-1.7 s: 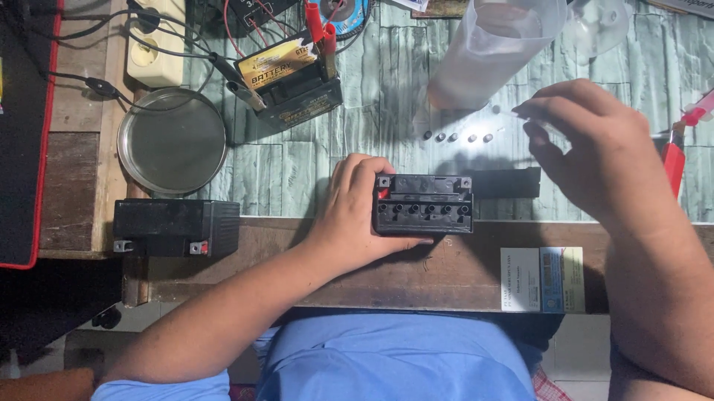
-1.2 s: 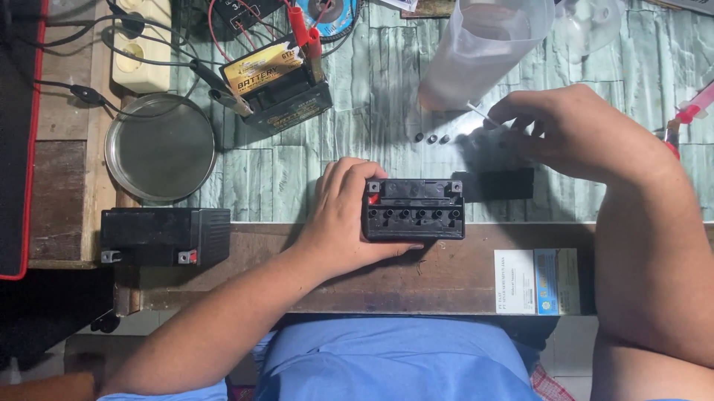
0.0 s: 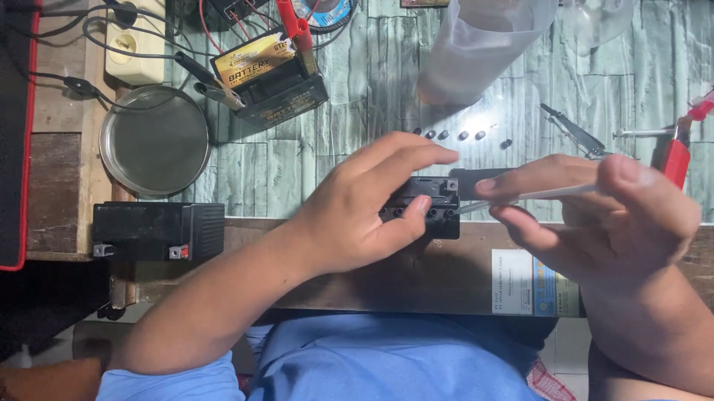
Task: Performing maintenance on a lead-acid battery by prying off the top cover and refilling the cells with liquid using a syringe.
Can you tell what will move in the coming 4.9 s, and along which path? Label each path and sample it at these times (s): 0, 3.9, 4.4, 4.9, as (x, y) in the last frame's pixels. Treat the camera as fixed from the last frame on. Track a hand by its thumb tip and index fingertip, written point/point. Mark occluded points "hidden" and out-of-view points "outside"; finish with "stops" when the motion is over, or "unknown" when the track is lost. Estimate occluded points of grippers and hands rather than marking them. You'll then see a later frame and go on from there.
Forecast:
thin clear syringe with white plunger: (508, 199) hidden outside (608, 161)
left hand: (425, 198)/(449, 155) (477, 104)/(470, 13) (475, 115)/(446, 30) (416, 185)/(388, 189)

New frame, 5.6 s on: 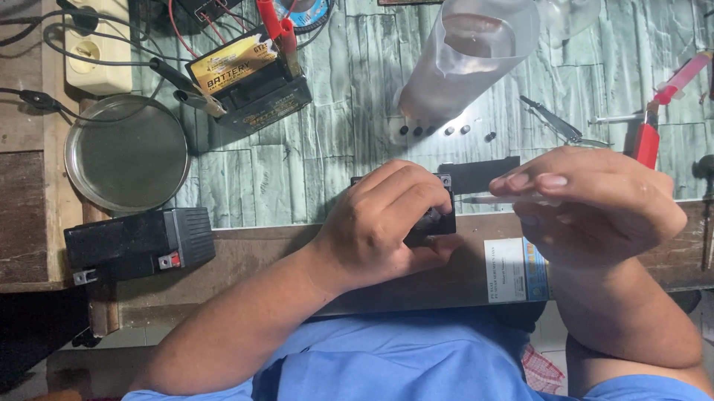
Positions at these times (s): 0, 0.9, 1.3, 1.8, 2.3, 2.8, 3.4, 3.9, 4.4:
thin clear syringe with white plunger: (496, 199) (468, 209) (466, 213) (469, 213) (474, 212) (474, 212) (473, 214) (472, 215) (481, 216)
left hand: (465, 237)/(443, 209) (436, 213)/(457, 199) (440, 216)/(457, 196) (437, 220)/(458, 199) (448, 219)/(457, 203) (445, 223)/(458, 202) (442, 222)/(458, 203) (442, 224)/(457, 202) (431, 214)/(423, 222)
right hand: (514, 193)/(541, 181) (467, 219)/(480, 205) (477, 221)/(479, 198) (465, 217)/(499, 191) (466, 216)/(515, 183) (480, 204)/(552, 177) (517, 198)/(592, 186) (509, 199)/(571, 192) (470, 240)/(515, 146)

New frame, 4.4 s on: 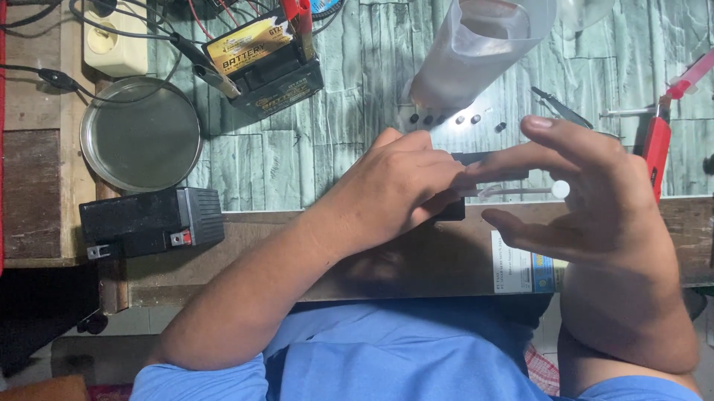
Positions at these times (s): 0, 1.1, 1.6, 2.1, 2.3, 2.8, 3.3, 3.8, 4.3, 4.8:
thin clear syringe with white plunger: (491, 193) (492, 193) (495, 194) (496, 193) (496, 193) (496, 193) (496, 193) (496, 193) (496, 193) (588, 162)
left hand: (439, 199)/(431, 204) (383, 147)/(421, 141) (384, 147)/(420, 142) (386, 145)/(421, 140) (384, 147)/(421, 140) (388, 146)/(422, 139) (387, 147)/(422, 140) (386, 147)/(420, 140) (442, 218)/(455, 182) (441, 183)/(449, 153)
right hand: (478, 221)/(526, 124) (481, 209)/(524, 122) (484, 208)/(491, 148) (483, 205)/(483, 155) (484, 230)/(484, 156) (630, 177)/(485, 134) (596, 189)/(452, 154) (591, 194)/(454, 150) (482, 212)/(547, 144) (560, 163)/outside

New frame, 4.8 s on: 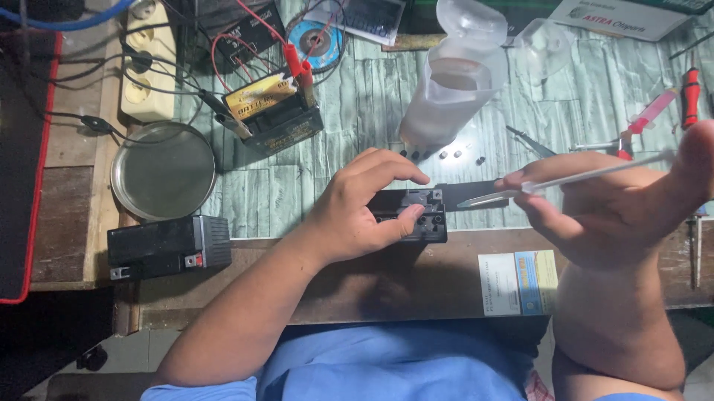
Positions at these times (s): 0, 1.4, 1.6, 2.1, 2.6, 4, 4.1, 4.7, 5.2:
thin clear syringe with white plunger: (530, 188) outside outside outside outside (473, 201) (475, 201) (473, 202) (466, 207)
left hand: (419, 208)/(424, 183) (501, 33)/(503, 3) (503, 31)/(505, 8) (503, 34)/(503, 5) (507, 30)/(501, 4) (450, 201)/(466, 203) (462, 201)/(468, 203) (455, 199)/(464, 206) (455, 217)/(467, 210)
right hand: (519, 190)/(699, 148) outside outside outside outside (499, 193)/(483, 198) (498, 192)/(485, 196) (492, 198)/(480, 201) (485, 209)/(473, 212)

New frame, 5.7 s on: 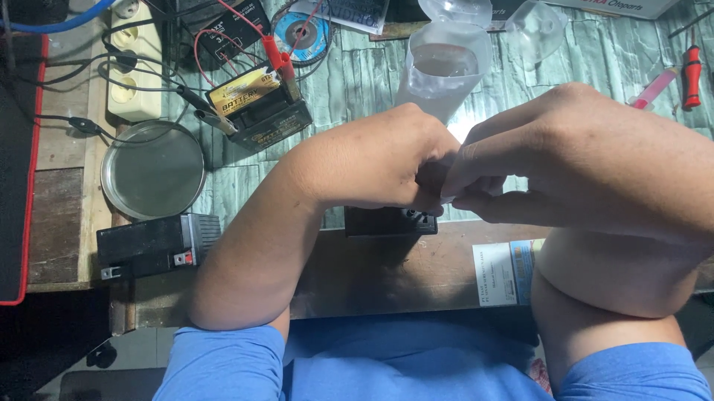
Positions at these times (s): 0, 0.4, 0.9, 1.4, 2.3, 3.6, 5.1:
left hand: (435, 208)/(443, 201) (437, 213)/(448, 205) (432, 212)/(448, 209) (435, 209)/(422, 201) (443, 209)/(442, 207) (440, 207)/(443, 208) (445, 205)/(430, 198)
right hand: (469, 196)/(450, 203) (462, 211)/(442, 208) (464, 219)/(457, 220) (476, 200)/(482, 216) (487, 183)/(473, 200) (476, 182)/(470, 193) (453, 196)/(441, 197)

